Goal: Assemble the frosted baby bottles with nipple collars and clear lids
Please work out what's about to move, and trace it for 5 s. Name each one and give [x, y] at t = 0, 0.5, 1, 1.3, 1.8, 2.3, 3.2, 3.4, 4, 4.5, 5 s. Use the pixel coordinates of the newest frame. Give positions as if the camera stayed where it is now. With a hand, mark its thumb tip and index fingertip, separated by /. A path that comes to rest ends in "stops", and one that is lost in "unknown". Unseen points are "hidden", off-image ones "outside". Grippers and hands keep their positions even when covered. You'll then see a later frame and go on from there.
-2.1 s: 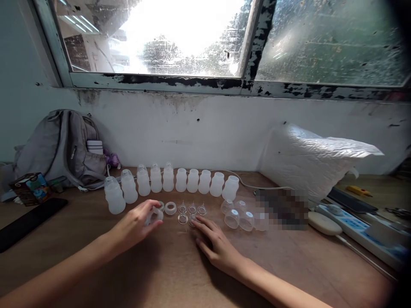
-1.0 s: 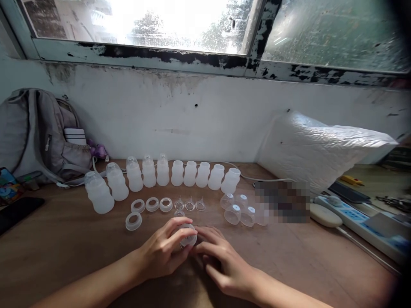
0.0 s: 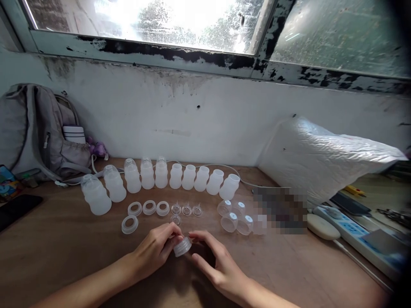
white screw collar ring: [182, 247] [184, 245] [184, 236] [185, 237] [186, 243] [187, 245] [173, 236] [185, 231] [181, 223] [182, 227] [179, 228]
clear silicone nipple: [189, 242] [186, 242] [185, 235] [186, 236] [187, 242] [189, 244] [181, 237] [192, 231] [189, 226] [189, 229] [188, 230]
frosted baby bottle: [175, 176] [175, 176] [175, 176] [175, 176] [175, 176] [175, 176] [175, 176] [175, 176] [176, 177] [168, 209] [159, 227]
left hand: [180, 237]/[182, 242] [181, 239]/[188, 237] [188, 244]/[191, 229] [189, 247]/[191, 231] [186, 255]/[191, 236] [189, 260]/[192, 242] [176, 235]/[180, 227] [177, 229]/[179, 220] [181, 175]/[177, 169] [165, 202]/[166, 197] [167, 242]/[148, 209]
right hand: [198, 258]/[191, 239] [187, 244]/[189, 245] [187, 236]/[187, 233] [187, 236]/[189, 234] [189, 241]/[192, 236] [192, 240]/[193, 239] [185, 238]/[187, 240] [198, 219]/[198, 237] [193, 227]/[194, 233] [193, 230]/[194, 235] [193, 232]/[194, 235]

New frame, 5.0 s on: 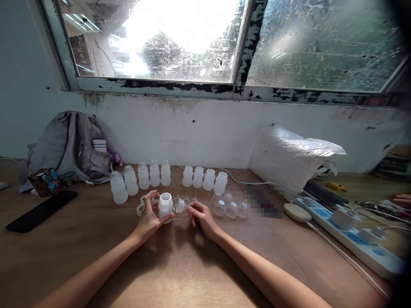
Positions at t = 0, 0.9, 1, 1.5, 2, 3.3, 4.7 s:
white screw collar ring: [180, 205] [185, 209] [184, 209] [184, 210] [184, 212] [203, 203] [194, 202]
clear silicone nipple: [186, 207] [190, 208] [190, 208] [190, 209] [190, 210] [209, 194] [200, 197]
frosted baby bottle: [165, 208] [168, 216] [168, 216] [168, 217] [168, 218] [194, 221] [180, 213]
clear bottle lid: [243, 209] [243, 209] [243, 209] [243, 209] [243, 209] [243, 209] [215, 191]
left hand: [171, 213]/[158, 193] [172, 222]/[171, 211] [172, 222]/[171, 210] [171, 222]/[171, 210] [172, 224]/[172, 211] [202, 222]/[204, 219] [185, 217]/[182, 207]
right hand: [189, 207]/[190, 211] [194, 205]/[194, 204] [194, 205]/[193, 205] [193, 204]/[194, 210] [191, 204]/[194, 213] [198, 198]/[196, 200] [218, 184]/[216, 188]

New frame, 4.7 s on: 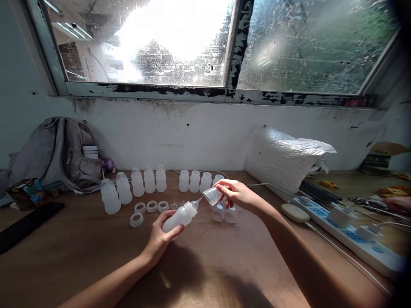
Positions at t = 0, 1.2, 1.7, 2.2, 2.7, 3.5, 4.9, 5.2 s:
white screw collar ring: [191, 209] [192, 223] [193, 231] [193, 212] [174, 173] [170, 172] stops
clear silicone nipple: [196, 203] [197, 223] [199, 232] [199, 211] hidden hidden hidden hidden
frosted baby bottle: [176, 222] [173, 227] [174, 234] [175, 217] [169, 186] [168, 181] stops
clear bottle lid: [213, 195] [198, 222] [200, 230] [199, 211] [175, 168] [170, 167] stops
white screw collar ring: [136, 219] [136, 219] [136, 219] [136, 219] [136, 219] [140, 222] [168, 216] [171, 222]
left hand: [182, 225]/[179, 214] [174, 217]/[172, 220] [172, 225]/[171, 229] [169, 212]/[172, 213] [150, 193]/[151, 192] [139, 226]/[143, 215] [167, 221]/[170, 207] [169, 229]/[172, 213]
right hand: [214, 188]/[213, 192] [199, 205]/[195, 221] [203, 215]/[196, 231] [198, 199]/[195, 207] [173, 168]/[174, 165] [171, 169]/[171, 163] [183, 226]/[176, 222] [182, 234]/[174, 234]

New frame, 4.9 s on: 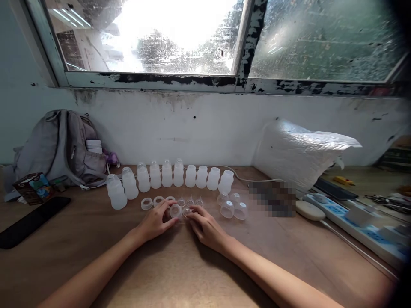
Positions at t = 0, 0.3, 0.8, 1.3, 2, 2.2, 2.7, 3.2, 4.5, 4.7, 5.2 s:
white screw collar ring: [175, 212] [180, 219] [184, 225] [181, 226] [190, 223] [190, 223] [192, 222] [194, 221] [183, 221] stops
clear silicone nipple: [186, 213] [186, 217] [187, 223] [189, 222] [193, 221] [193, 221] [193, 222] [194, 221] [186, 216] stops
left hand: [176, 218]/[178, 204] [178, 226]/[181, 210] [182, 233]/[189, 217] [182, 225]/[185, 220] [188, 222]/[190, 213] [192, 232]/[195, 218] [188, 231]/[193, 221] [189, 232]/[193, 220] [182, 219]/[185, 220] [180, 218]/[184, 216] [184, 214]/[186, 221]
right hand: [192, 223]/[185, 219] [192, 232]/[183, 231] [198, 216]/[195, 225] [192, 229]/[190, 232] [196, 223]/[191, 219] [198, 223]/[196, 220] [197, 225]/[196, 222] [197, 221]/[199, 218] [193, 219]/[187, 219] [189, 221]/[187, 220] [191, 217]/[191, 226]

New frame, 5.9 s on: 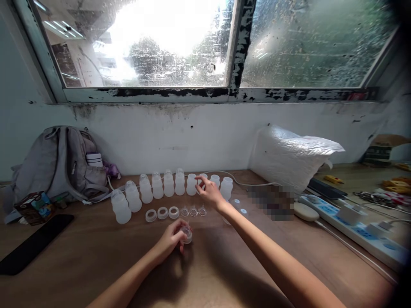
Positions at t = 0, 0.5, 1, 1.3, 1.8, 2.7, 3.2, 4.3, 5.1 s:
white screw collar ring: [186, 235] [182, 230] [174, 216] [182, 207] [186, 213] [195, 217] [194, 220] [195, 219] [198, 220]
clear silicone nipple: [187, 232] [182, 227] [174, 213] [181, 203] [187, 208] [195, 211] [194, 213] [195, 213] [198, 210]
frosted baby bottle: [191, 185] [192, 189] [192, 214] [187, 225] [188, 228] [194, 233] [194, 234] [195, 234] [199, 239]
left hand: [186, 236]/[189, 231] [181, 226]/[185, 226] [174, 215]/[176, 213] [183, 206]/[183, 200] [187, 216]/[188, 208] [203, 232]/[199, 217] [203, 232]/[200, 215] [204, 232]/[200, 217] [209, 249]/[205, 223]
right hand: [197, 186]/[194, 181] [197, 186]/[194, 184] [196, 208]/[197, 204] [189, 222]/[189, 209] [197, 223]/[191, 209] [198, 213]/[196, 213] [199, 215]/[193, 212] [193, 216]/[196, 217] [194, 213]/[200, 215]

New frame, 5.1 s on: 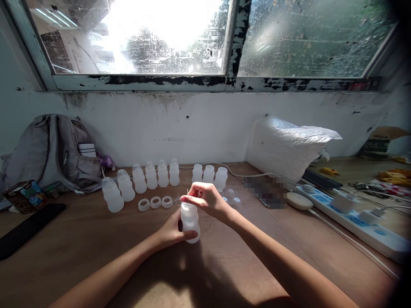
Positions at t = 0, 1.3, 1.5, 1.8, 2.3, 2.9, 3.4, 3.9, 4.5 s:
white screw collar ring: [188, 205] [182, 196] [190, 203] [190, 203] [191, 202] [180, 191] [186, 195] [195, 206] [204, 226]
clear silicone nipple: [188, 196] [184, 188] [192, 193] [192, 194] [193, 194] [180, 185] [189, 188] [200, 203] [210, 225]
frosted baby bottle: [190, 225] [180, 220] [184, 234] [186, 229] [187, 229] [179, 210] [180, 212] [181, 216] [186, 230]
clear bottle lid: [218, 196] [218, 196] [218, 196] [218, 196] [218, 196] [218, 194] [197, 178] [200, 203] [210, 225]
left hand: [198, 233]/[196, 209] [190, 222]/[188, 216] [188, 231]/[196, 230] [194, 232]/[195, 228] [199, 234]/[197, 231] [188, 210]/[184, 205] [189, 215]/[182, 203] [189, 218]/[184, 202] [182, 215]/[185, 224]
right hand: [183, 198]/[190, 200] [183, 203]/[179, 192] [183, 204]/[174, 198] [179, 206]/[174, 202] [181, 205]/[180, 207] [219, 193]/[216, 189] [204, 173]/[201, 171] [203, 192]/[199, 199] [208, 218]/[207, 224]

